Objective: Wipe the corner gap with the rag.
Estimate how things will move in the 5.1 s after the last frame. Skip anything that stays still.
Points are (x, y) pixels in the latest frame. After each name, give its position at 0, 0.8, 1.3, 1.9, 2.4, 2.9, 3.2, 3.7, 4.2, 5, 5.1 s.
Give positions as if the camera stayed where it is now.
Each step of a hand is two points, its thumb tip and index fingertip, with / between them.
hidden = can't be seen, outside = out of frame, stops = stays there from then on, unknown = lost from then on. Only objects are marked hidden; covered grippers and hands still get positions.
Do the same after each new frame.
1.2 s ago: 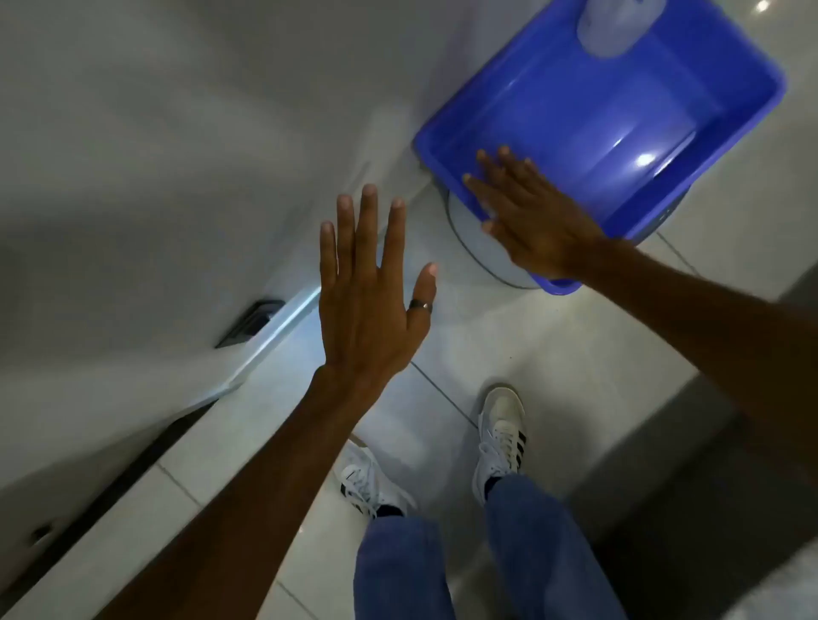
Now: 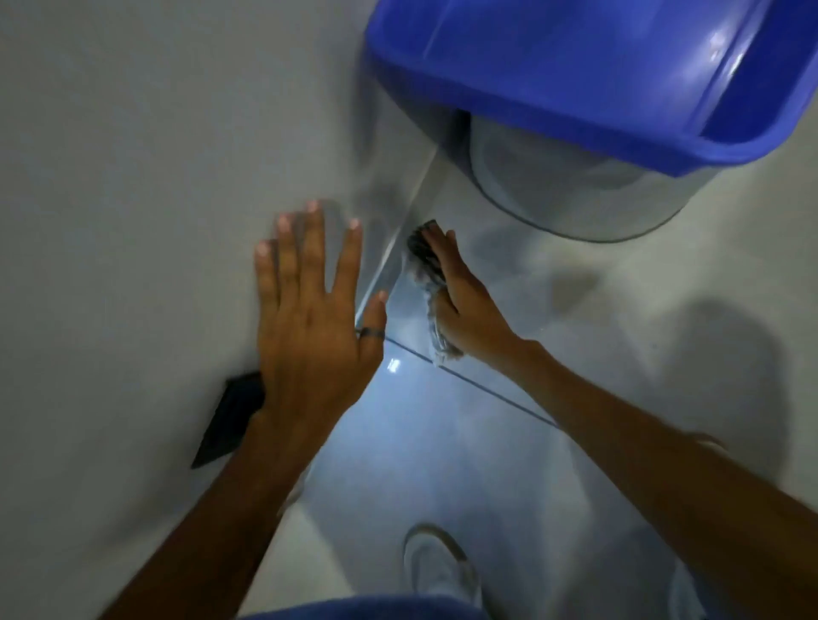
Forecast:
gray checkered rag: (432, 284) (405, 220) (411, 219) (370, 308) (410, 217) (418, 200) (429, 174) (306, 457) (382, 278) (377, 283) (393, 249)
left hand: (374, 285)/(332, 217) (333, 313)/(325, 247) (334, 277)/(351, 220) (345, 263)/(354, 202) (342, 262)/(357, 205) (345, 260)/(362, 204) (347, 284)/(353, 215) (288, 373)/(293, 308) (295, 375)/(295, 309) (307, 362)/(303, 296) (312, 362)/(305, 296)
right hand: (441, 291)/(431, 229) (409, 221)/(431, 205) (401, 226)/(423, 210) (357, 316)/(386, 288) (406, 223)/(433, 204) (414, 203)/(436, 188) (424, 183)/(447, 170) (282, 487)/(325, 427) (370, 284)/(401, 267) (359, 287)/(396, 264) (382, 249)/(412, 231)

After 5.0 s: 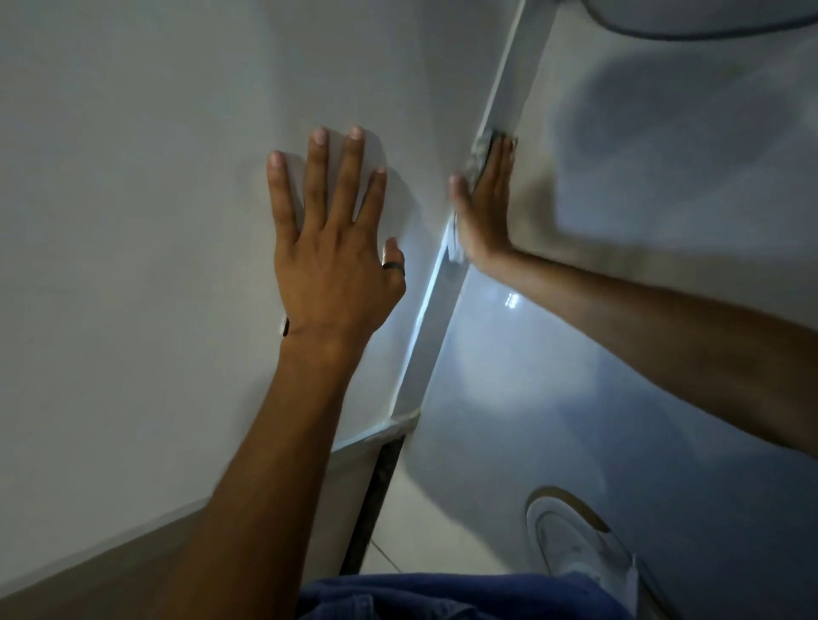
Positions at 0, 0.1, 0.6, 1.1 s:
gray checkered rag: (476, 173) (490, 123) (499, 95) (439, 371)
left hand: (390, 232)/(376, 149) (396, 232)/(378, 150) (395, 200)/(378, 122) (402, 183)/(371, 98)
right hand: (454, 176)/(497, 149) (474, 117)/(513, 101) (482, 101)/(519, 77) (437, 378)/(435, 332)

